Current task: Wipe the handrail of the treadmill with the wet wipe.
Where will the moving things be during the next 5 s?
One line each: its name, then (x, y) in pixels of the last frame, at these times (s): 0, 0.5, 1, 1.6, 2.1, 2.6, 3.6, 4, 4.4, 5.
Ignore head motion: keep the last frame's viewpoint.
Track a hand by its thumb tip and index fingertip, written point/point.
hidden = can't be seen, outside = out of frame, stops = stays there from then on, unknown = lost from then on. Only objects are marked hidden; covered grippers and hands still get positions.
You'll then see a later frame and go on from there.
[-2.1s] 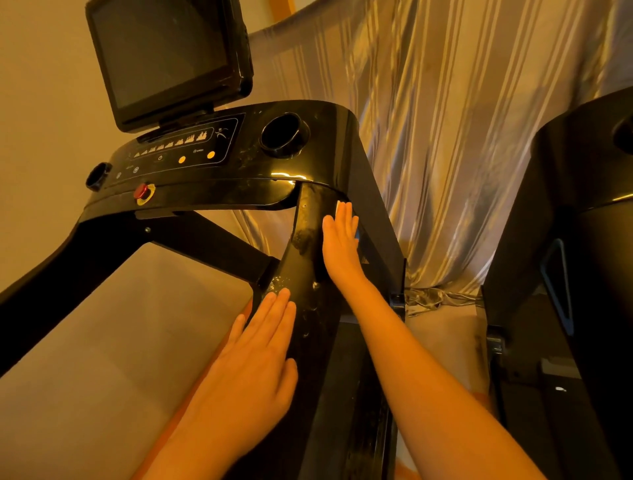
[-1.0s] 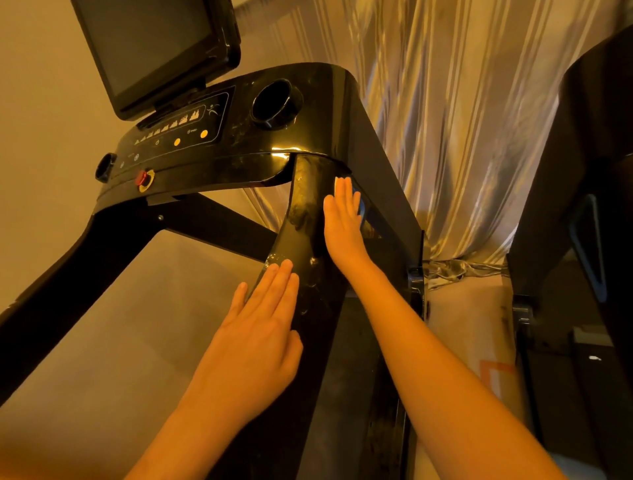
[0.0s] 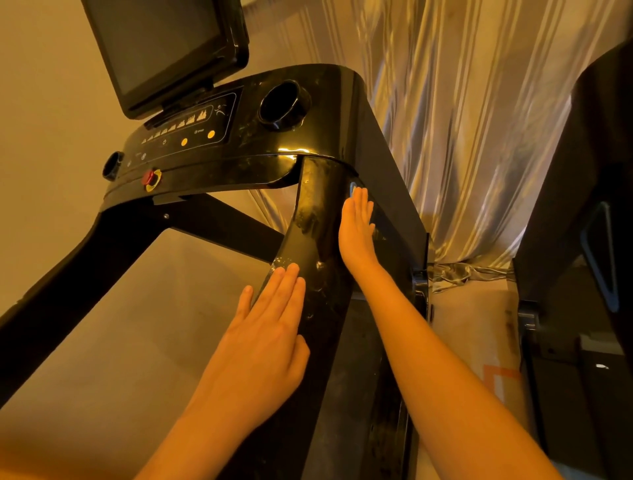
left hand: (305, 321)/(301, 263) (307, 318)/(301, 258) (301, 335)/(300, 278) (299, 338)/(297, 286) (301, 337)/(298, 284) (300, 337)/(299, 286) (307, 329)/(304, 264) (306, 328)/(304, 265) (307, 320)/(303, 262) (306, 330)/(304, 266)
right hand: (349, 206)/(357, 191) (348, 215)/(361, 198) (355, 199)/(364, 193) (357, 227)/(368, 215) (356, 227)/(368, 213) (352, 240)/(366, 224) (342, 271)/(362, 247) (348, 279)/(365, 258) (348, 265)/(361, 240) (340, 276)/(351, 250)

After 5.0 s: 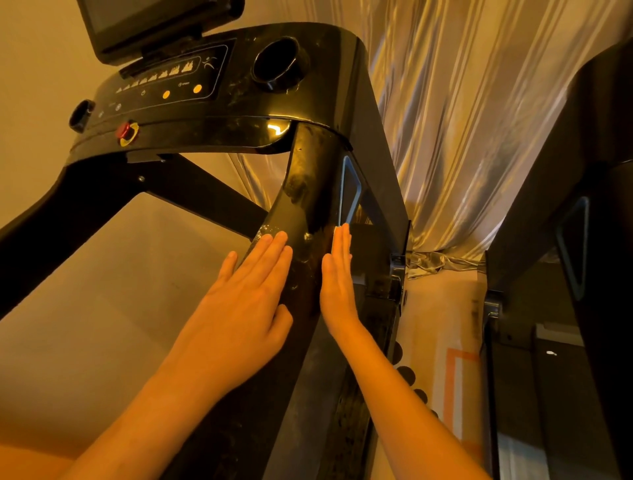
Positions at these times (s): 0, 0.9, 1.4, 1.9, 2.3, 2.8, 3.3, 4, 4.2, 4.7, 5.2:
left hand: (291, 299)/(293, 234) (293, 291)/(292, 227) (291, 294)/(292, 229) (293, 288)/(289, 225) (279, 322)/(282, 267) (277, 321)/(281, 267) (286, 287)/(291, 228) (286, 287)/(287, 226) stops
right hand: (326, 250)/(339, 225) (333, 232)/(344, 211) (331, 236)/(342, 215) (327, 235)/(338, 212) (327, 231)/(337, 209) (328, 213)/(340, 197) (317, 225)/(329, 204) (317, 212)/(329, 189) (313, 222)/(327, 197) (313, 216)/(334, 192) (314, 222)/(334, 199)

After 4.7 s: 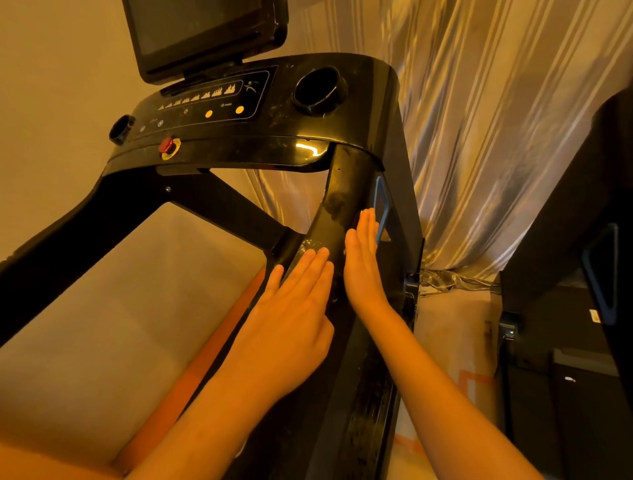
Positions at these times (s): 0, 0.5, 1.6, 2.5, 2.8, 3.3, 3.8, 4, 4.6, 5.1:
white wet wipe: hidden hidden hidden hidden (336, 200) (329, 208) (332, 208) (332, 211) (332, 218) (328, 235)
left hand: (330, 300)/(333, 242) (330, 301)/(332, 243) (328, 301)/(330, 244) (327, 304)/(325, 246) (326, 304)/(324, 248) (327, 305)/(326, 247) (321, 316)/(312, 273) (319, 312)/(304, 269) (312, 313)/(291, 270) (308, 320)/(294, 277)
right hand: (351, 232)/(368, 210) (351, 238)/(369, 217) (344, 234)/(354, 206) (340, 246)/(342, 211) (332, 229)/(324, 201) (337, 221)/(320, 191) (334, 212)/(322, 185) (332, 225)/(315, 202) (337, 215)/(317, 197) (333, 231)/(311, 215)

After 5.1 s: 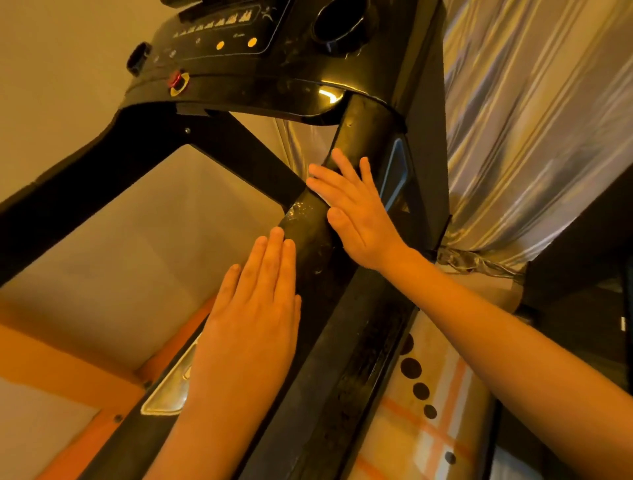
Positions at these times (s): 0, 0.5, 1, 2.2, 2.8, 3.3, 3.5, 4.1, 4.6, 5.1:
white wet wipe: (324, 200) (332, 187) (344, 231) (342, 272) (333, 241) (326, 216) (323, 206) (340, 220) (321, 209) (321, 210)
left hand: (286, 289)/(277, 242) (291, 296)/(277, 243) (291, 296)/(278, 243) (290, 298)/(279, 245) (284, 294)/(279, 244) (283, 291)/(279, 243) (283, 295)/(279, 243) (289, 308)/(279, 248) (288, 310)/(279, 251) (288, 316)/(281, 253)
right hand: (329, 196)/(311, 176) (335, 181)/(320, 157) (343, 219)/(341, 179) (340, 235)/(335, 194) (324, 208)/(307, 175) (331, 209)/(320, 178) (329, 206)/(317, 178) (339, 228)/(336, 191) (328, 224)/(321, 186) (334, 217)/(324, 184)

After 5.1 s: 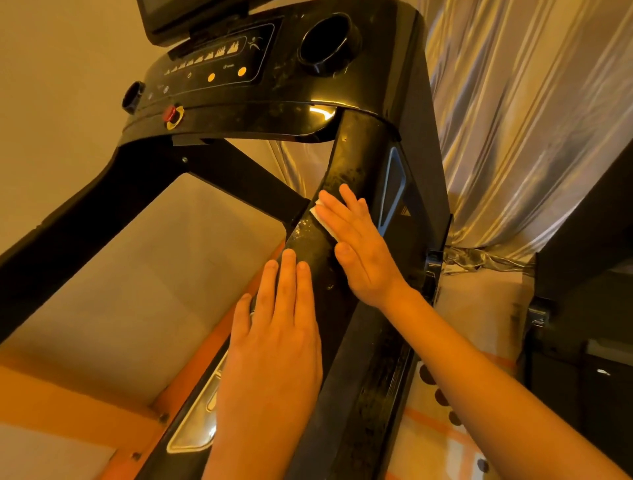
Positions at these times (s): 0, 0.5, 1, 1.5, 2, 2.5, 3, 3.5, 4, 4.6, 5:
white wet wipe: (325, 225) (320, 216) (347, 250) (350, 232) (347, 212) (323, 202) (320, 204) (320, 201) (303, 218) (304, 220) (300, 230)
left hand: (303, 334)/(291, 272) (304, 338)/(290, 272) (302, 338)/(290, 273) (304, 335)/(290, 271) (303, 332)/(291, 269) (305, 336)/(289, 271) (302, 341)/(289, 272) (308, 340)/(291, 272) (286, 338)/(264, 291) stops
right hand: (339, 230)/(326, 199) (341, 240)/(322, 210) (349, 226)/(326, 204) (347, 206)/(324, 186) (348, 217)/(338, 183) (332, 198)/(310, 190) (320, 179)/(305, 198) (328, 195)/(306, 188) (310, 204)/(297, 214) (310, 206)/(296, 218) (305, 218)/(291, 228)

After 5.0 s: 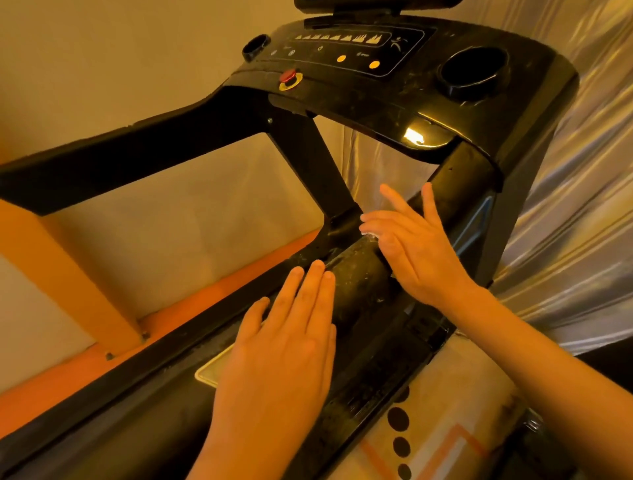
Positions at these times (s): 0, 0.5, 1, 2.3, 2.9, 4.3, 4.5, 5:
white wet wipe: (372, 236) (383, 225) (365, 240) (369, 236) (366, 240) (358, 256) (353, 267) (339, 283)
left hand: (331, 330)/(319, 279) (331, 335)/(317, 278) (327, 336)/(316, 282) (320, 361)/(313, 286) (307, 350)/(294, 297) (291, 374)/(279, 312) stops
right hand: (385, 226)/(363, 229) (398, 213)/(372, 221) (380, 224)/(359, 236) (381, 220)/(364, 230) (376, 228)/(357, 229) (367, 246)/(348, 233) (360, 258)/(339, 242) (347, 271)/(331, 248)

